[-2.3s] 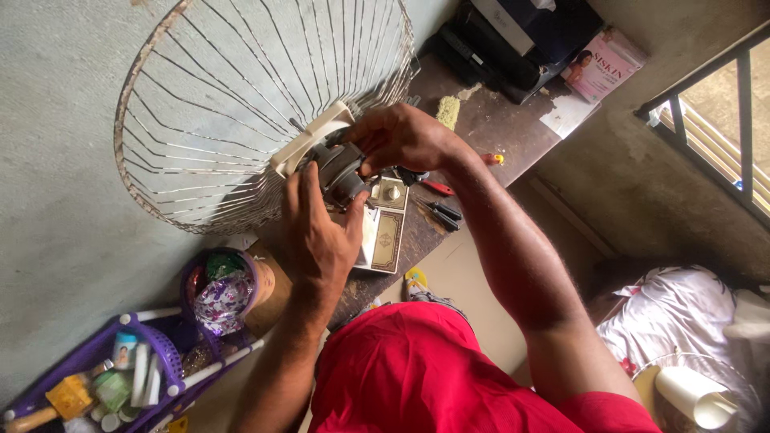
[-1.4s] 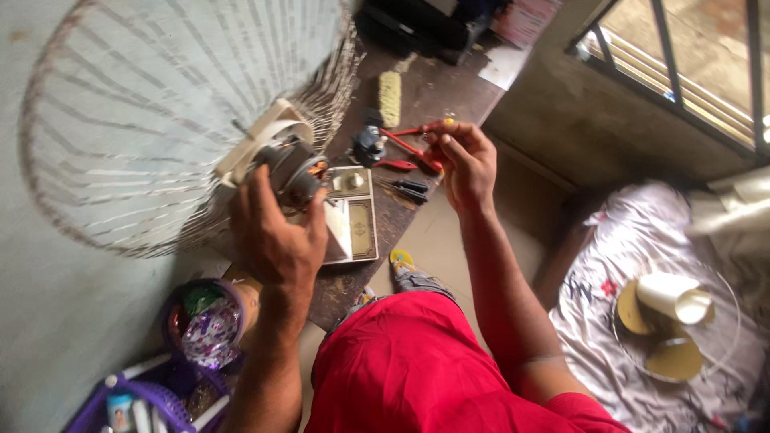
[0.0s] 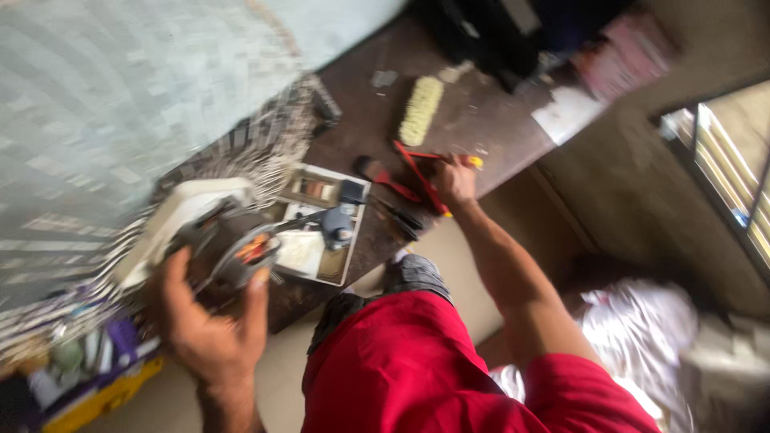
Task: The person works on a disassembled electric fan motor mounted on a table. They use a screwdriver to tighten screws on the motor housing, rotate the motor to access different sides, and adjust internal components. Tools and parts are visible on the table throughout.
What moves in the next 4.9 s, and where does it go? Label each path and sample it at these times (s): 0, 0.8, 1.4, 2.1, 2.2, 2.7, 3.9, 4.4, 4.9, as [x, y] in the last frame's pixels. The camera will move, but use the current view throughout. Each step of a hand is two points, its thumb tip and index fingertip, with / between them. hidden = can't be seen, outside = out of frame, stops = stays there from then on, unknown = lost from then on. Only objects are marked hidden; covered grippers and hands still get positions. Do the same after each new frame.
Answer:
electric table fan with exposed motor and wire guard: [226, 243] [247, 222] [256, 212] [253, 204] [256, 204] [254, 206] [226, 234] [242, 231] [259, 209]
long metal screw: hidden [317, 223] [299, 194] hidden hidden hidden hidden hidden hidden
left hand: [265, 271]/[190, 253] [282, 243]/[208, 222] [292, 235]/[224, 209] [286, 233]/[222, 206] [287, 232]/[221, 207] [288, 231]/[218, 206] [259, 263]/[187, 249] [283, 250]/[192, 242] [301, 224]/[214, 223]
right hand: [428, 167]/[429, 161] [347, 232]/[340, 222] [315, 200]/[313, 190] [288, 190]/[299, 189] [295, 194]/[302, 192] [301, 194]/[305, 197] [453, 167]/[452, 163] [467, 167]/[464, 156] [378, 255]/[371, 254]

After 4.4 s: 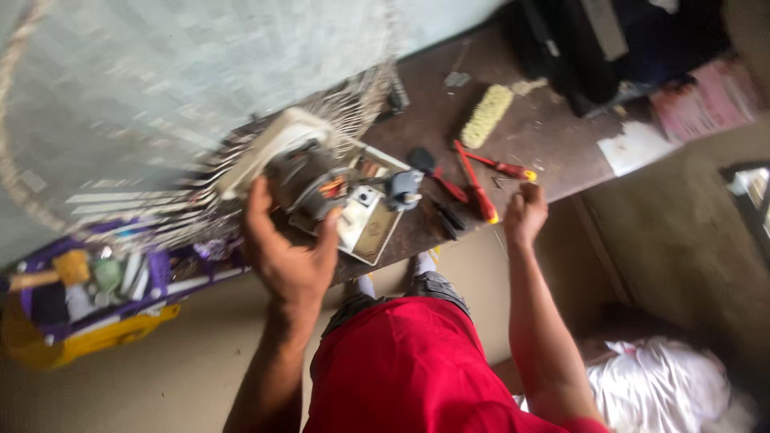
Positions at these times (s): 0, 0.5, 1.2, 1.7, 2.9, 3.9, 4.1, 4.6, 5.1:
electric table fan with exposed motor and wire guard: [307, 183] [326, 167] [338, 159] [341, 155] [320, 162] [319, 166] stops
black-handled screwdriver: [443, 212] [443, 212] [443, 212] [443, 212] [443, 212] [451, 207] [489, 228] [401, 213] [398, 208]
long metal screw: hidden [407, 236] [325, 202] [322, 194] hidden hidden hidden hidden hidden
left hand: [337, 211]/[262, 181] [359, 191]/[285, 170] [353, 191]/[290, 162] [359, 184]/[297, 159] [351, 192]/[282, 161] [349, 194]/[283, 154] stops
right hand: [519, 181]/[519, 169] [423, 237]/[418, 233] [341, 215]/[335, 213] [344, 205]/[338, 194] [472, 188]/[470, 187] [456, 209]/[459, 193] [495, 227]/[495, 213] [437, 238]/[431, 215] [432, 230]/[430, 208]

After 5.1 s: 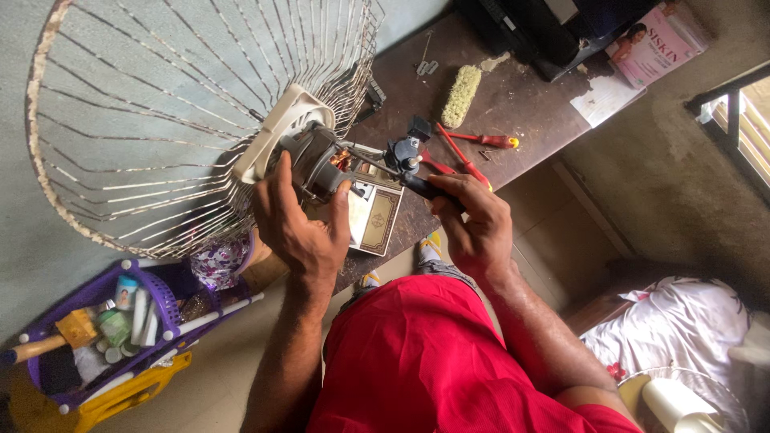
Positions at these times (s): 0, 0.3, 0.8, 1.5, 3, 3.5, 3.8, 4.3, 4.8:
right hand: [439, 200]/[433, 178] [438, 202]/[432, 180] [439, 204]/[430, 183] [427, 208]/[424, 187] [429, 214]/[429, 194] [433, 214]/[433, 195] [442, 201]/[431, 191] [426, 221]/[433, 208] [427, 212]/[445, 194]

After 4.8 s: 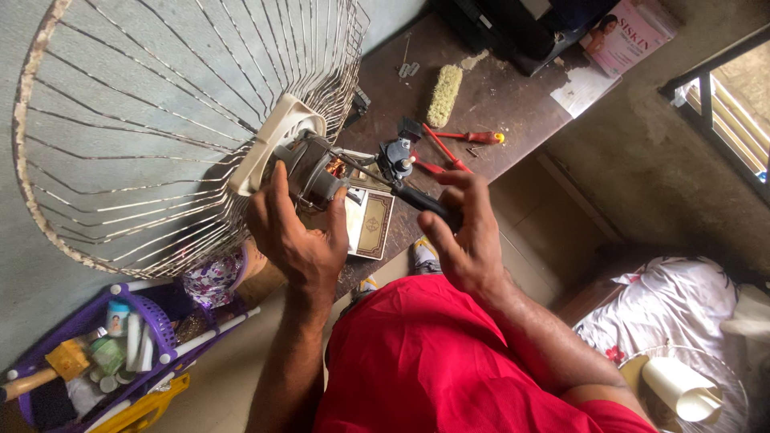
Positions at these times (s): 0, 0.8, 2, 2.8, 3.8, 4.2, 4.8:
black-handled screwdriver: [396, 189] [395, 186] [399, 183] [400, 188] [396, 183] stops
right hand: [423, 211]/[439, 192] [422, 204]/[432, 195] [422, 204]/[430, 200] [408, 213]/[425, 199] [397, 197]/[415, 181] [399, 191]/[416, 183] [395, 192]/[419, 173]

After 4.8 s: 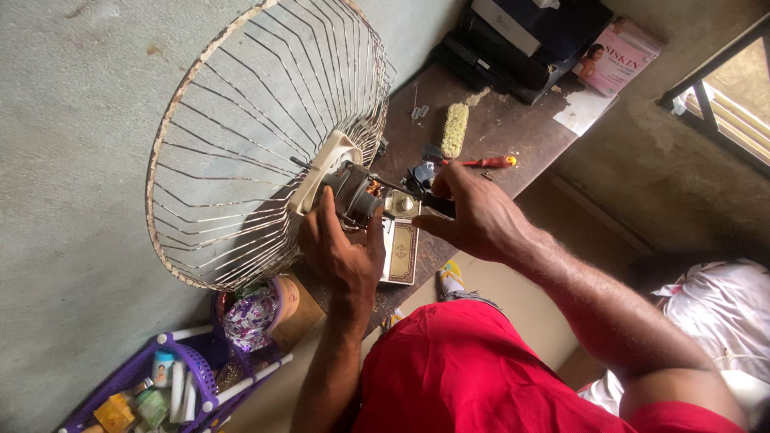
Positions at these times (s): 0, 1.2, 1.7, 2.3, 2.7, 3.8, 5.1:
black-handled screwdriver: [422, 198] [419, 186] [419, 193] [419, 186] [416, 187] [421, 180] [419, 193]
right hand: [422, 212]/[442, 193] [427, 198]/[443, 192] [424, 207]/[440, 196] [433, 203]/[440, 191] [428, 197]/[438, 191] [428, 196]/[433, 182] [420, 209]/[434, 188]

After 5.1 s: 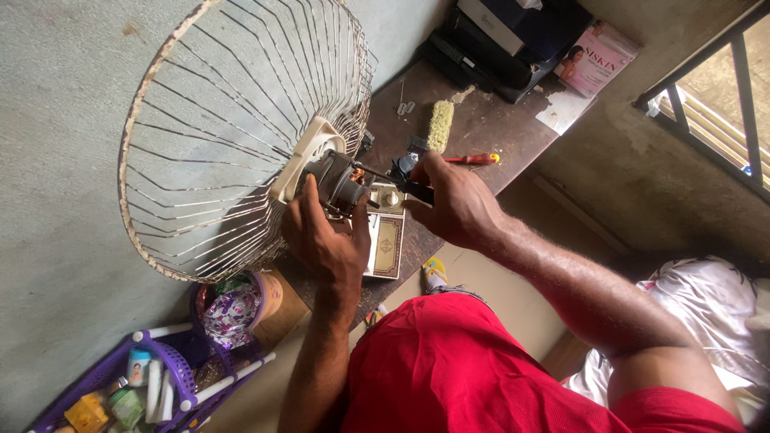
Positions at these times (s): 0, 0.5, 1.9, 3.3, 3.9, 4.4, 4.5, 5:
black-handled screwdriver: [404, 185] [403, 182] [394, 186] [390, 230] [392, 232] stops
left hand: [367, 197]/[310, 175] [368, 197]/[309, 175] [366, 200]/[308, 176] [360, 212]/[312, 187] [362, 212]/[313, 186] [355, 236]/[339, 218] [371, 241]/[372, 225] [380, 227]/[386, 233]
right hand: [405, 201]/[419, 181] [402, 196]/[412, 192] [398, 201]/[397, 193] [403, 249]/[398, 226] [402, 249]/[399, 225] [402, 243]/[404, 240] [403, 251]/[403, 240] [412, 274]/[421, 243]

